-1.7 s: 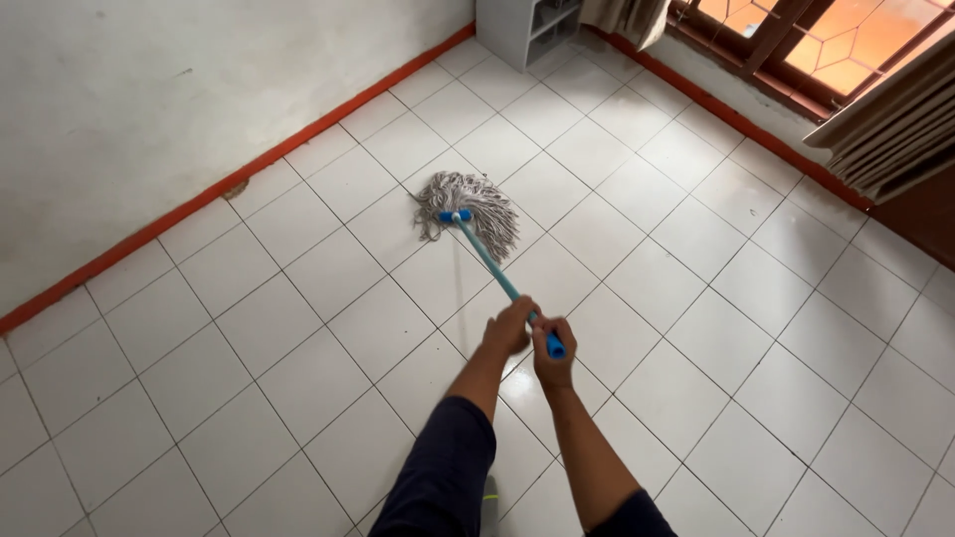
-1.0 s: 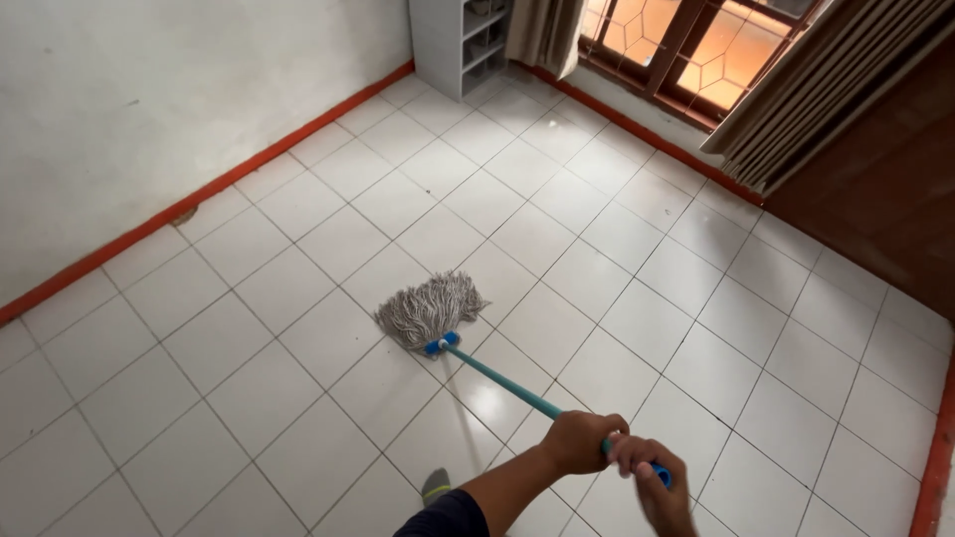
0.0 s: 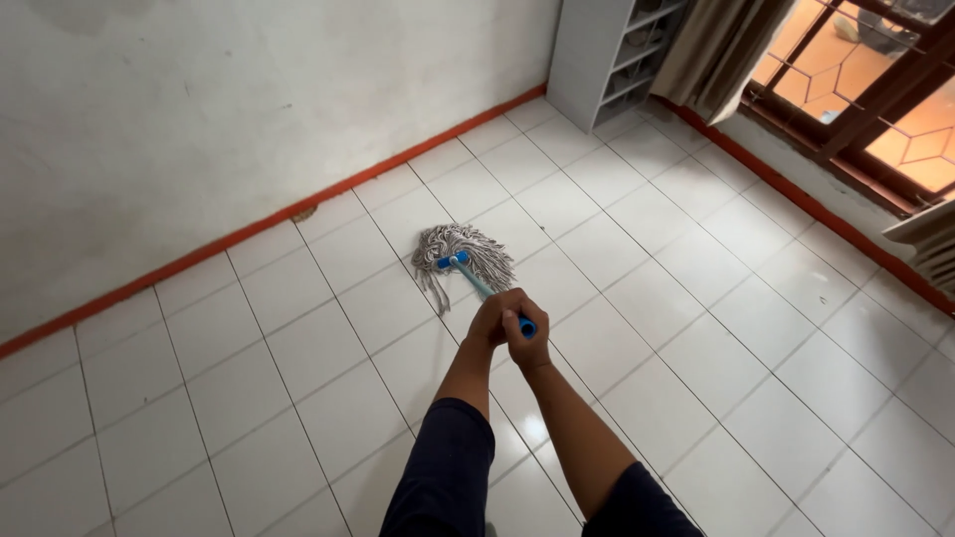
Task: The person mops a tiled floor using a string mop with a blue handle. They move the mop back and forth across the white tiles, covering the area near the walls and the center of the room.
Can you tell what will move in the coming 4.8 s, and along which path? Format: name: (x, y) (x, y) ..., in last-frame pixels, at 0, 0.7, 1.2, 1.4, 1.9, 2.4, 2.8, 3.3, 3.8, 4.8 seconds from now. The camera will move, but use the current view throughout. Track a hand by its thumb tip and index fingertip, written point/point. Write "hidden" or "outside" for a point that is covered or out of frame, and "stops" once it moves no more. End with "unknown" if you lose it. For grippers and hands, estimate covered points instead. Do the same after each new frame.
string mop with blue handle: (463, 265) (480, 373) (518, 522) (479, 441) (373, 247) (363, 230) (430, 310) (547, 418) (485, 288) (399, 201)
left hand: (524, 322)/(520, 318) (597, 440)/(589, 436) (683, 535)/outside (615, 460)/(597, 472) (472, 283)/(467, 279) (429, 309)/(437, 300) (523, 405)/(533, 403) outside (557, 385)/(567, 381) (457, 299)/(462, 295)
right hand: (508, 310)/(513, 327) (595, 465)/(589, 482) outside (615, 488)/(625, 507) (450, 277)/(456, 292) (418, 319)/(422, 330) (547, 439)/(555, 458) outside (602, 413)/(603, 430) (444, 302)/(445, 311)

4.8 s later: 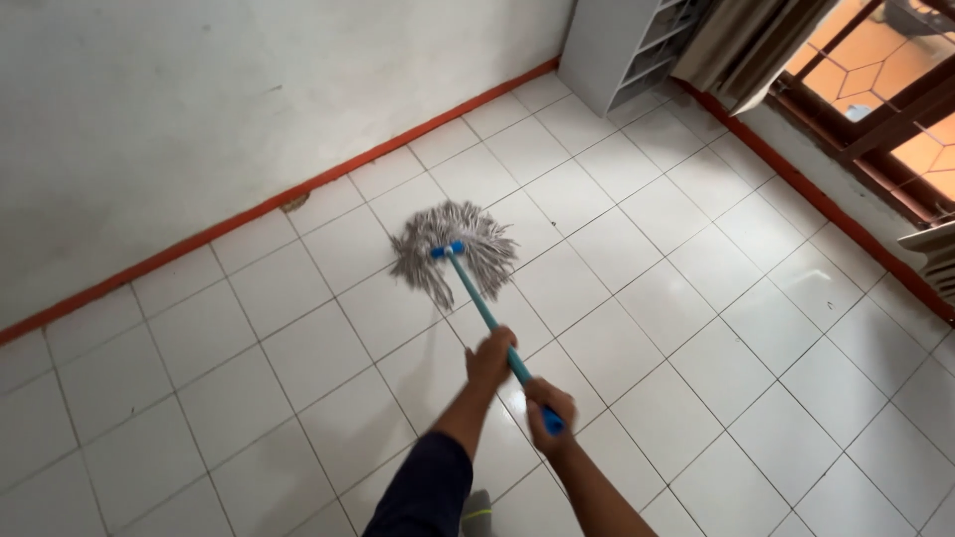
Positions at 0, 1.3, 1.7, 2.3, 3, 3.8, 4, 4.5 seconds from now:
string mop with blue handle: (452, 257) (408, 280) (283, 229) (237, 305) (451, 365) (116, 398) (29, 435) (52, 438)
left hand: (509, 355)/(515, 351) (514, 353)/(510, 354) (387, 303)/(390, 293) (375, 348)/(370, 350) (578, 466)/(582, 463) (298, 440)/(306, 431) (226, 463)/(232, 451) (255, 445)/(250, 447)
right hand: (529, 403)/(529, 411) (547, 391)/(547, 404) (389, 312)/(397, 321) (380, 375)/(388, 388) outside (291, 488)/(305, 492) (200, 508)/(220, 513) (230, 491)/(250, 497)

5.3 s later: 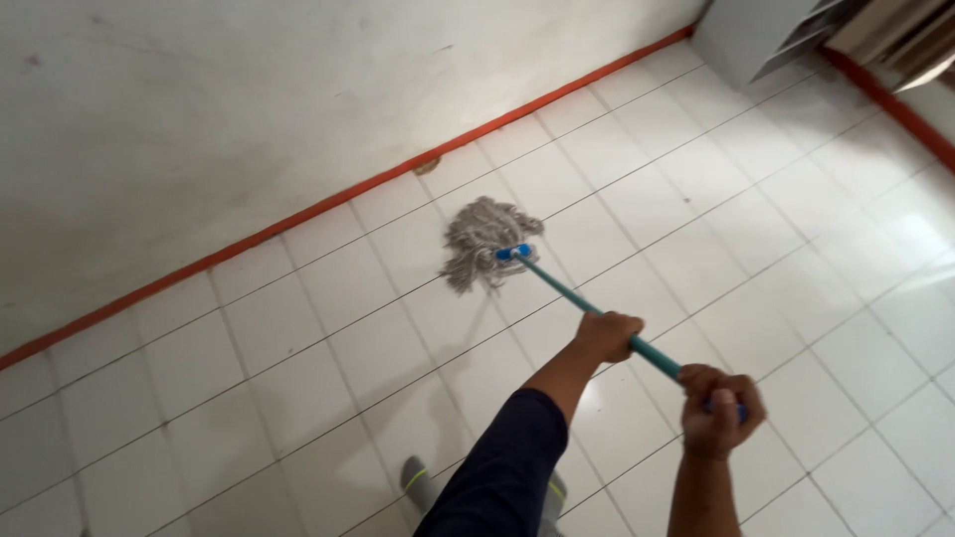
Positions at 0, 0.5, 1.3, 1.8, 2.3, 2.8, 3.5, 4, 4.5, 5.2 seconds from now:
string mop with blue handle: (521, 258) (326, 221) (202, 313) (383, 317) (366, 325) (152, 312) (161, 352) (378, 308) (242, 317) (72, 370)
left hand: (626, 338)/(631, 339) (433, 301)/(440, 294) (356, 350)/(356, 345) (528, 378)/(530, 373) (501, 395)/(498, 396) (311, 357)/(312, 352) (366, 358)/(362, 357) (547, 388)/(562, 390) (414, 379)/(422, 382) (257, 401)/(259, 391)
right hand: (722, 385)/(716, 400) (437, 331)/(434, 339) (361, 365)/(367, 380) (591, 430)/(586, 445) (542, 437)/(542, 452) (271, 378)/(274, 391) (358, 387)/(366, 397) (608, 431)/(606, 442) (480, 409)/(478, 411) (202, 433)/(218, 445)

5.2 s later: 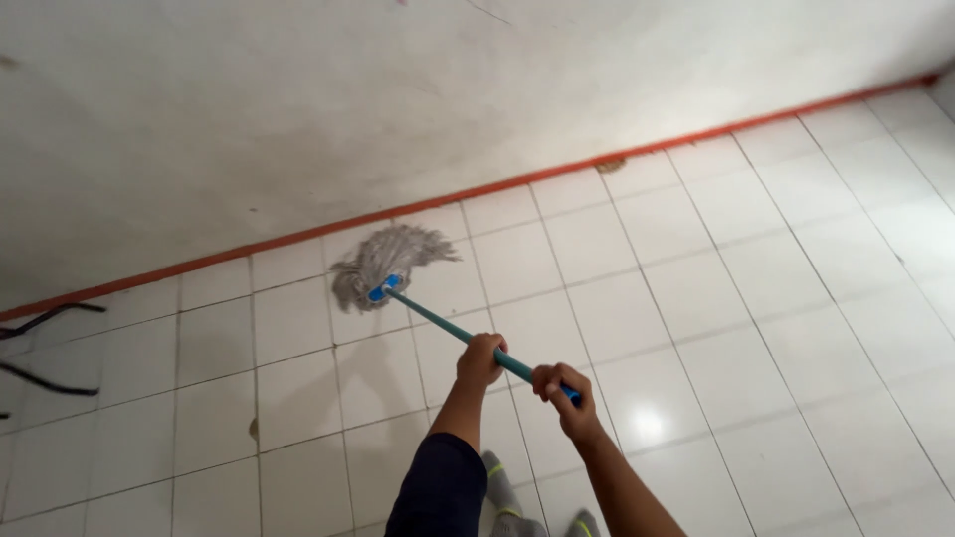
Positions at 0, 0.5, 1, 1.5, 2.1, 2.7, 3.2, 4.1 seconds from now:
string mop with blue handle: (394, 292) (584, 337) (682, 360) (479, 276) (354, 221) (485, 147) (459, 150) (288, 192)
left hand: (501, 363)/(506, 354) (717, 449)/(740, 447) (792, 512)/(795, 516) (582, 374)/(586, 375) (457, 291)/(468, 287) (598, 227)/(611, 220) (558, 230)/(565, 234) (411, 247)/(423, 246)
right hand: (545, 381)/(552, 397) outside outside (641, 415)/(642, 427) (477, 285)/(488, 304) (660, 201)/(662, 209) (607, 212)/(614, 225) (444, 225)/(454, 238)

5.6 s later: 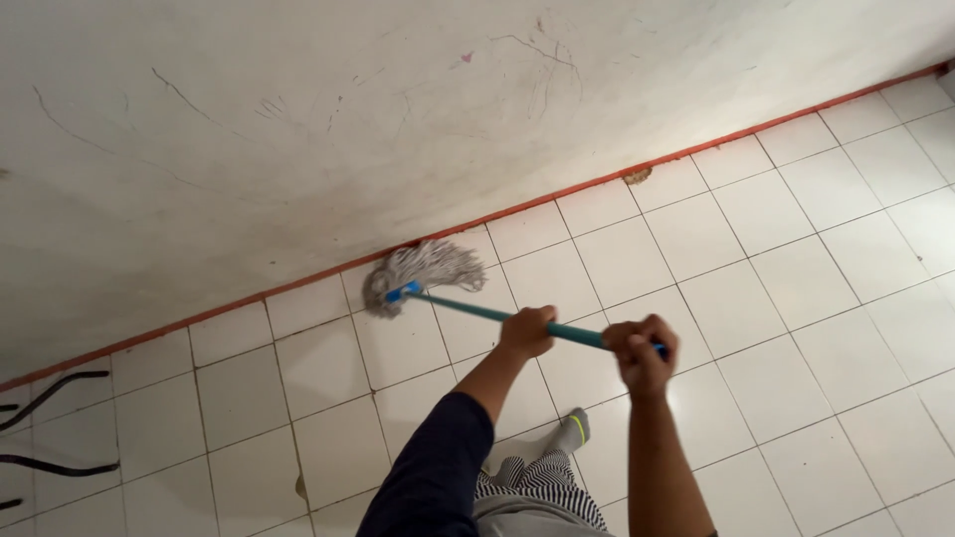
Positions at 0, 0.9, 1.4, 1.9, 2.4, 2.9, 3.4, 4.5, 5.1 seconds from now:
string mop with blue handle: (413, 292) (644, 220) (674, 244) (520, 352) (524, 368) (787, 292) (797, 319) (626, 409) (906, 332)
left hand: (544, 334)/(552, 329) (735, 294)/(748, 294) (751, 314)/(766, 313) (629, 349)/(638, 348) (627, 375)/(634, 372) (865, 381)/(881, 381) (873, 388)/(890, 386) (731, 386)/(759, 372) outside
right hand: (632, 338)/(643, 350) (854, 321)/(856, 342) (887, 337)/(884, 355) (748, 346)/(749, 362) (743, 388)/(742, 404) outside outside (856, 416)/(858, 434) outside

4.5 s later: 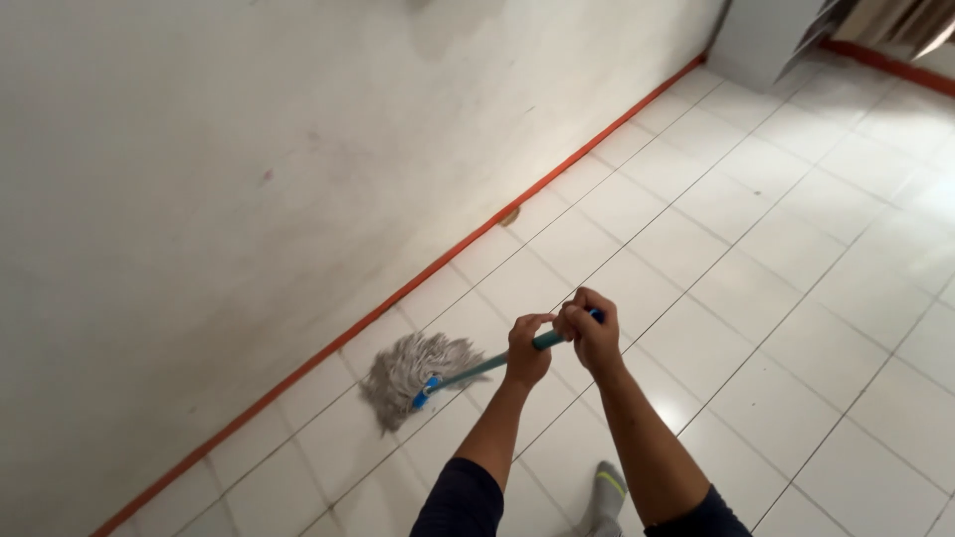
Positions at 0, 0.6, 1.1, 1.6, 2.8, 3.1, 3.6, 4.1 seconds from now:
string mop with blue handle: (434, 386) (621, 239) (571, 288) (425, 411) (653, 224) (643, 249) (515, 369) (402, 500)
left hand: (543, 339)/(554, 318) (702, 263)/(720, 255) (706, 292)/(714, 290) (561, 367)/(566, 360) (759, 281)/(769, 282) (747, 287)/(758, 282) (666, 337)/(670, 329) (524, 413)/(531, 403)
right hand: (567, 308)/(577, 322) (749, 241)/(753, 260) (779, 245)/(786, 263) (599, 329)/(607, 340) (829, 261)/(830, 280) (818, 255)/(816, 274) (732, 288)/(740, 305) (554, 379)/(562, 394)

